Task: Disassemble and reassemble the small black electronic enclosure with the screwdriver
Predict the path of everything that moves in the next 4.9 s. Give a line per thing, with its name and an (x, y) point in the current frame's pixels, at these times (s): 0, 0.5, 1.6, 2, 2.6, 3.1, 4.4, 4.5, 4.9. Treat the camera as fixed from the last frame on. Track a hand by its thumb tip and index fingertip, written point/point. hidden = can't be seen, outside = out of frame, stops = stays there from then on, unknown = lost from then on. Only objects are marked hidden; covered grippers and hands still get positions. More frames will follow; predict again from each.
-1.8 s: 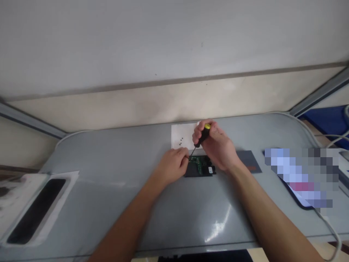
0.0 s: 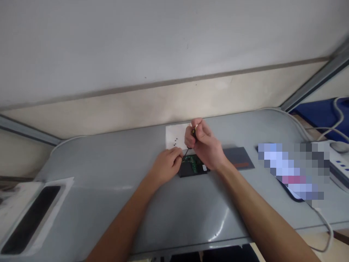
right hand: (200, 120)/(195, 126) (200, 119)/(195, 126) (197, 122)/(197, 128) (203, 119)/(193, 126) (200, 120)/(189, 127) (200, 121)/(189, 129) (197, 124)/(188, 133) (198, 123)/(189, 132) (206, 118)/(195, 128)

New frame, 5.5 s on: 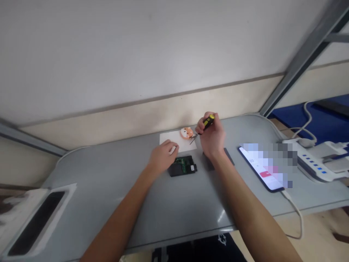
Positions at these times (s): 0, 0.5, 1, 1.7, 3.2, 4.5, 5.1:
black and yellow screwdriver: (204, 127) (208, 126) (211, 125) (188, 142) hidden (193, 145) (193, 147)
green circuit board: (185, 165) (187, 164) (185, 160) (197, 191) (193, 190) (193, 190) (191, 188)
black enclosure base: (182, 168) (185, 167) (191, 167) (191, 167) (181, 168) (177, 165) (175, 162)
dark enclosure lid with red lettering: (219, 159) (219, 159) (219, 159) (219, 159) (219, 159) (196, 162) (196, 162)
left hand: (177, 147)/(178, 149) (189, 156)/(186, 148) (194, 166)/(192, 151) (205, 202)/(201, 175) (181, 149)/(184, 147) (166, 159)/(172, 161) (193, 189)/(196, 182)
right hand: (217, 110)/(208, 119) (219, 110)/(211, 120) (221, 111)/(215, 119) (184, 126)/(186, 139) (217, 110)/(216, 125) (187, 152)/(190, 148) (188, 152)/(190, 149)

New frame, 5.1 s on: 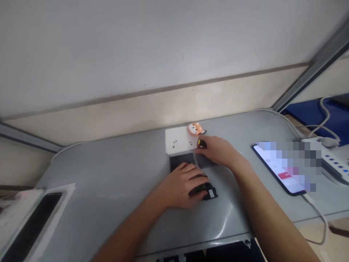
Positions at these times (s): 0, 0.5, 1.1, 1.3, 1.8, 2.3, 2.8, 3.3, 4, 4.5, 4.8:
black and yellow screwdriver: (202, 144) (202, 144) (203, 144) (204, 143) (203, 144) (204, 143) (204, 144) (205, 143) (203, 139) (213, 170) (214, 193)
dark enclosure lid with red lettering: (206, 161) (206, 160) (206, 160) (206, 159) (206, 159) (207, 159) (207, 159) (209, 159) (210, 156) (212, 151) (212, 151)
left hand: (206, 191)/(208, 183) (171, 153)/(169, 163) (169, 150)/(162, 162) (167, 149)/(159, 162) (163, 149)/(167, 147) (173, 156)/(168, 163) (174, 155)/(170, 163) (174, 154)/(169, 162) (174, 153)/(166, 167) (173, 157)/(164, 167) (173, 156)/(165, 167)
right hand: (197, 150)/(199, 147) (197, 150)/(197, 146) (199, 149)/(197, 147) (200, 149)/(199, 148) (200, 149)/(198, 147) (200, 149)/(198, 146) (200, 149)/(199, 147) (201, 148)/(199, 147) (198, 147)/(198, 143) (206, 171)/(200, 165) (207, 205)/(200, 183)

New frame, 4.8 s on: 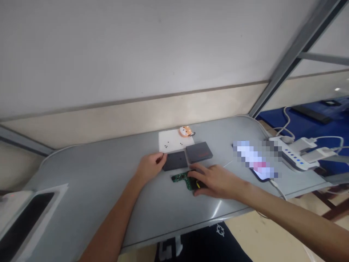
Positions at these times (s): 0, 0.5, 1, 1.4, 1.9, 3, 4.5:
black and yellow screwdriver: (202, 185) (192, 155) (191, 159) (191, 159) (190, 161) (199, 128) (200, 133)
green circuit board: (189, 180) (180, 154) (179, 157) (178, 158) (178, 160) (181, 161) (181, 158)
left hand: (166, 155)/(158, 165) (161, 159)/(165, 156) (162, 162)/(165, 157) (163, 164)/(167, 156) (162, 160)/(165, 159) (183, 166)/(184, 152) (181, 161)/(180, 151)
right hand: (195, 195)/(190, 178) (184, 160)/(184, 154) (182, 163)/(181, 158) (182, 164)/(181, 159) (183, 169)/(181, 159) (208, 111)/(202, 125) (208, 118)/(201, 130)

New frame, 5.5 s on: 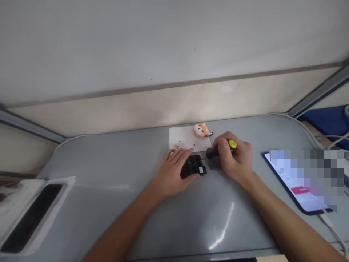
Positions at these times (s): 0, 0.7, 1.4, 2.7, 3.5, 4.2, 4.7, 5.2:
black and yellow screwdriver: (216, 151) (213, 152) (212, 153) (212, 153) (211, 151) stops
left hand: (199, 174)/(196, 150) (197, 173)/(198, 154) (198, 175)/(198, 156) (197, 176)/(198, 157) (196, 176)/(197, 165) stops
right hand: (217, 140)/(216, 149) (212, 143)/(212, 151) (212, 144)/(211, 151) (212, 144)/(212, 151) (205, 142)/(206, 148) (216, 137)/(212, 142) (216, 138)/(217, 146) (222, 134)/(218, 145)

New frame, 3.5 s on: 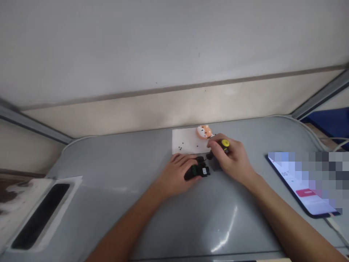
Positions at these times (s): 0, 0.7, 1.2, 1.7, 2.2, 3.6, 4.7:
black and yellow screwdriver: (215, 151) (214, 147) (216, 149) (216, 149) (217, 148) (227, 143) (225, 144)
right hand: (209, 143)/(210, 149) (220, 137)/(216, 143) (220, 139)/(221, 147) (226, 135)/(222, 146) (229, 133)/(217, 143) (253, 119)/(236, 137) (251, 118)/(233, 138)

